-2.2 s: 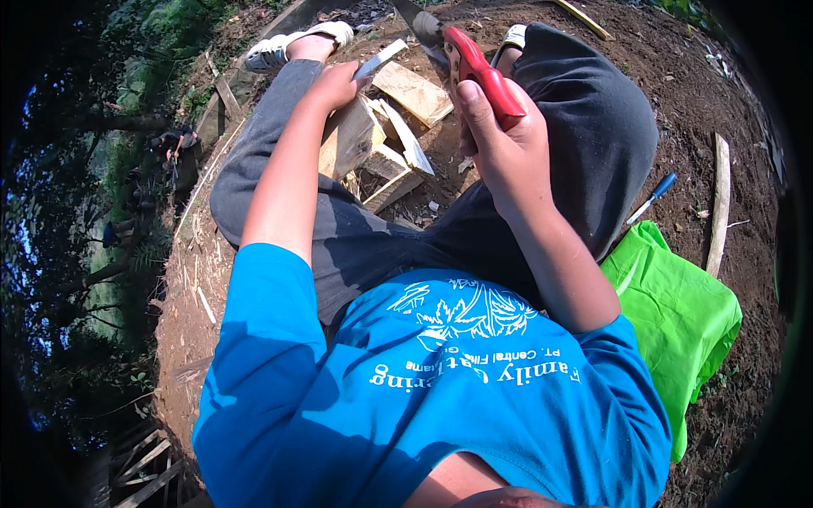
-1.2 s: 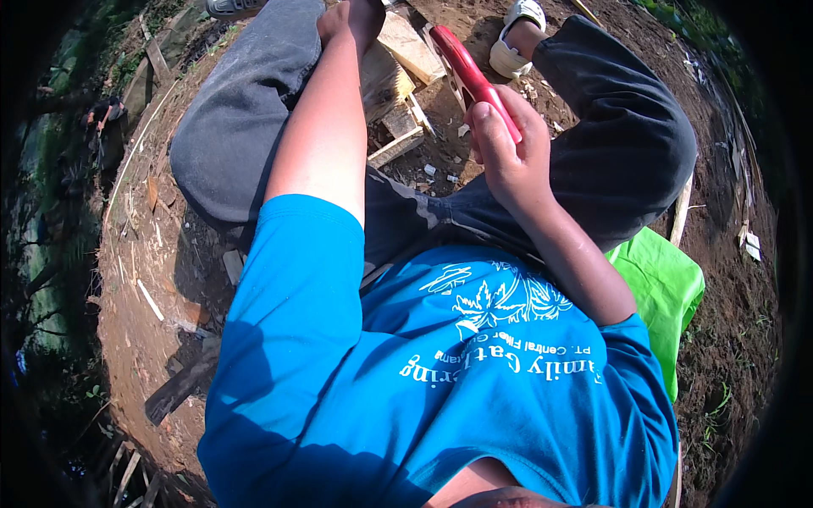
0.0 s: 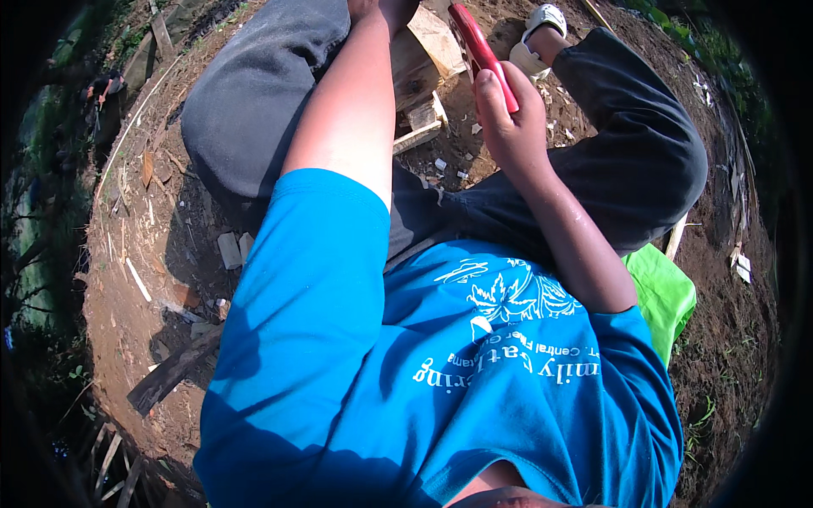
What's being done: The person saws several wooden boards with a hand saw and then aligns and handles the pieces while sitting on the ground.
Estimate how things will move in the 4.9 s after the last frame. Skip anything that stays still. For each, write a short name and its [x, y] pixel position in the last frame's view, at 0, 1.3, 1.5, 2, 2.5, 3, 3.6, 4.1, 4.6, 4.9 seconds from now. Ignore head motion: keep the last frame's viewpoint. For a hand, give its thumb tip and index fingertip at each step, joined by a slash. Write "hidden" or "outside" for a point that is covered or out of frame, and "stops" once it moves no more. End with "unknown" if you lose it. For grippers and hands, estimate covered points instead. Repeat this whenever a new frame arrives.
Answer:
hand saw with red handle: [460, 25] outside outside outside outside [486, 2] [468, 5] [508, 60] [512, 76] [525, 89]
short narrow wooden slat: hidden outside outside outside outside [414, 2] [411, 5] [413, 6] stops
left hand: outside outside outside outside outside outside/[396, 4] [396, 0]/[383, 2] outside/[403, 1] [416, 1]/[403, 4] [406, 2]/[390, 8]
right hand: [477, 75]/[478, 91] [432, 13]/[446, 11] [456, 62]/[461, 55] [451, 80]/[458, 67] [496, 23]/[490, 30] [508, 54]/[503, 73] [477, 56]/[491, 83] [525, 127]/[523, 133] [531, 153]/[529, 156] [550, 164]/[545, 171]

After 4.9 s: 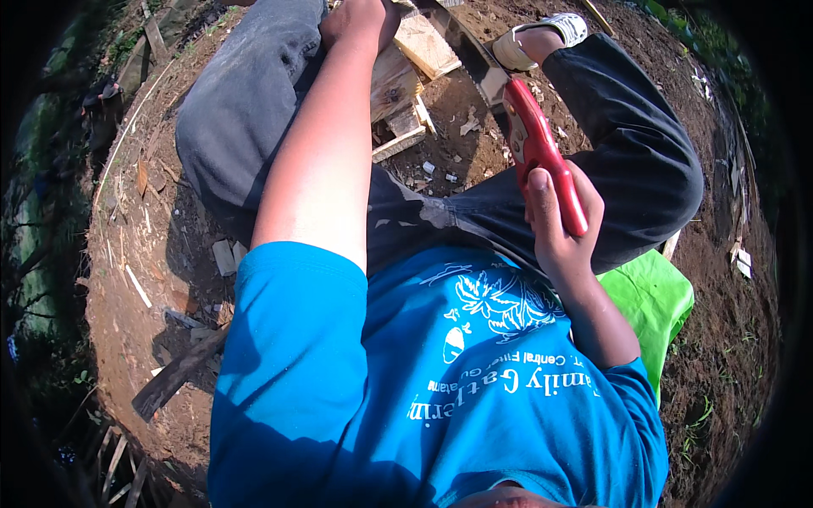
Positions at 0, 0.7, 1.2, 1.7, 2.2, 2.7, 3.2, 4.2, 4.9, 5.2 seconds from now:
hand saw with red handle: [504, 94] [538, 120] [454, 26] [463, 14] [486, 21] [533, 57] [477, 15] [500, 45] [520, 78] outside
left hand: [388, 3]/[372, 9] [388, 3]/[375, 11] [388, 8]/[382, 14] [393, 2]/[383, 12] [393, 3]/[390, 12] [381, 7]/[377, 17] [388, 3]/[375, 11] [379, 0]/[369, 9] [373, 4]/[359, 16] [385, 1]/[373, 12]
right hand: [530, 174]/[527, 179] [575, 205]/[567, 211] [482, 84]/[496, 109] [477, 48]/[481, 70] [522, 46]/[521, 66] [595, 98]/[589, 126] [497, 41]/[500, 61] [546, 97]/[540, 114] [554, 124]/[545, 132] [468, 32]/[470, 49]

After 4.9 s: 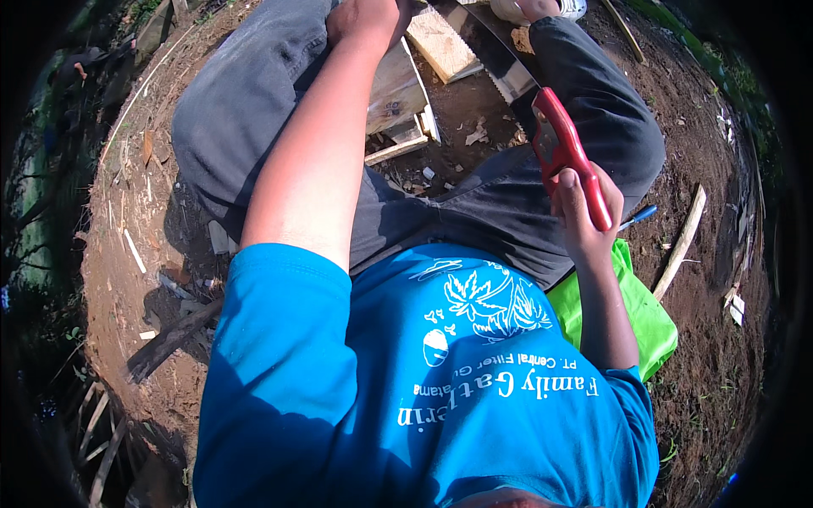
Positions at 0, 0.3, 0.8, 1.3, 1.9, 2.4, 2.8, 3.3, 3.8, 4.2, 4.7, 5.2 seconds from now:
hand saw with red handle: [533, 104] [471, 2] [475, 3] outside outside [447, 2] [464, 6] [521, 94] [549, 137] [491, 28] outside [460, 17]
left hand: outside/[381, 9] outside/[395, 8] [411, 2]/[396, 12] [411, 7]/[393, 12] [417, 13]/[395, 11] [366, 15]/[362, 19] [353, 16]/[350, 18] [393, 5]/[374, 13] outside/[367, 10] outside/[361, 4] [390, 7]/[373, 13] [397, 32]/[395, 13]
right hand: [559, 161]/[549, 164] [487, 47]/[487, 64] [482, 37]/[486, 58] [492, 55]/[494, 72] [464, 43]/[470, 57] [456, 63]/[458, 68] [477, 58]/[478, 66] [534, 159]/[535, 169] [569, 208]/[569, 218] [508, 68]/[508, 87] [487, 28]/[488, 44] [480, 88]/[481, 102]

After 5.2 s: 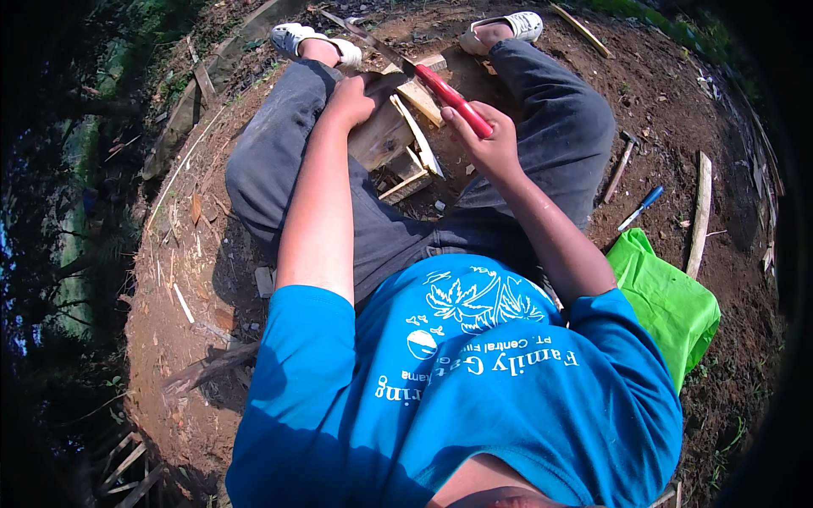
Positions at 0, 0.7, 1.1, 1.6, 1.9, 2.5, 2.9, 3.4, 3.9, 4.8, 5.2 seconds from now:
hand saw with red handle: [414, 69] [524, 38] [572, 44] [479, 75] [457, 87] [447, 88] [449, 98] [450, 82] [432, 81] [428, 81] [417, 71]
short narrow wooden slat: [386, 83] [417, 50] [408, 24] [380, 86] [369, 85] [387, 78] [401, 70] [391, 58] [399, 57] stops
left hand: [383, 94]/[380, 79] [440, 49]/[425, 30] [424, 44]/[390, 23] [403, 87]/[377, 73] [390, 80]/[361, 73] [398, 79]/[375, 81] [391, 64]/[382, 76] [382, 50]/[372, 64] [387, 55]/[385, 71] [389, 47]/[382, 55] [387, 52]/[385, 60]
right hand: [443, 117]/[451, 129] [584, 113]/[575, 116] [630, 130]/[602, 132] [503, 128]/[502, 138] [475, 135]/[479, 147] [467, 142]/[473, 156] [476, 149]/[477, 162] [473, 134]/[478, 150] [455, 132]/[468, 153] [445, 129]/[461, 146] [434, 115]/[445, 129]

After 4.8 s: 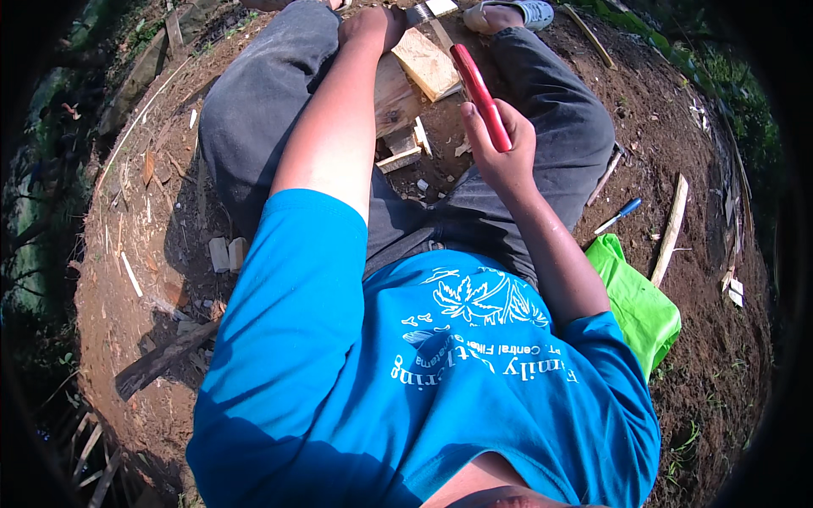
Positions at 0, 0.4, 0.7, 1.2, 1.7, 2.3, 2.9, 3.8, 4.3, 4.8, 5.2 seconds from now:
hand saw with red handle: [455, 53] [440, 39] [463, 78] [438, 30] [442, 36] [485, 108] [505, 104] [429, 16] [485, 97] [444, 18] [547, 67]
left hand: [398, 9]/[386, 16] [396, 13]/[388, 21] [394, 8]/[382, 19] [398, 21]/[393, 27] [401, 13]/[390, 20] [388, 7]/[384, 15] [384, 7]/[378, 14] [412, 19]/[407, 27] [390, 11]/[382, 18] [398, 18]/[390, 23] [415, 23]/[394, 17]
right hand: [464, 109]/[475, 131] [451, 92]/[457, 108] [472, 136]/[478, 149] [449, 69]/[452, 85] [461, 78]/[465, 95] [501, 177]/[501, 179] [534, 174]/[535, 185] [422, 11]/[426, 21] [506, 158]/[505, 163] [431, 17]/[436, 31] [590, 114]/[578, 124]

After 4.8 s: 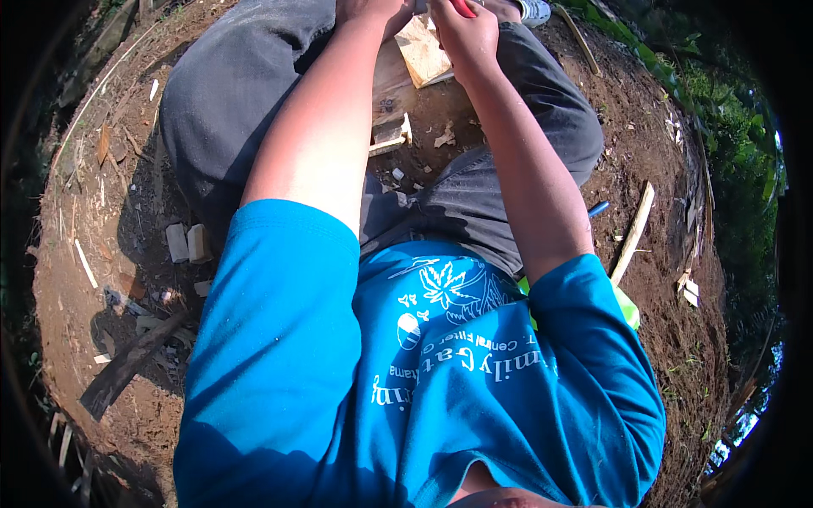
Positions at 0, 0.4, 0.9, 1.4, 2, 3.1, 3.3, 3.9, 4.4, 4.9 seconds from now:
hand saw with red handle: [462, 8] [558, 76] [606, 140] [567, 142] [584, 154] stops
short narrow wooden slat: hidden [390, 5] [387, 3] outside [544, 58] outside outside outside [248, 14] [223, 52]
left hand: outside/[383, 1] [411, 5]/outside [392, 11]/outside outside [607, 44]/[604, 7] outside outside outside outside outside
right hand: [434, 1]/[436, 16] [589, 126]/[575, 132] [594, 146]/[576, 149] [538, 143]/[537, 150] [512, 92]/[492, 54] outside outside outside outside [592, 126]/[591, 135]

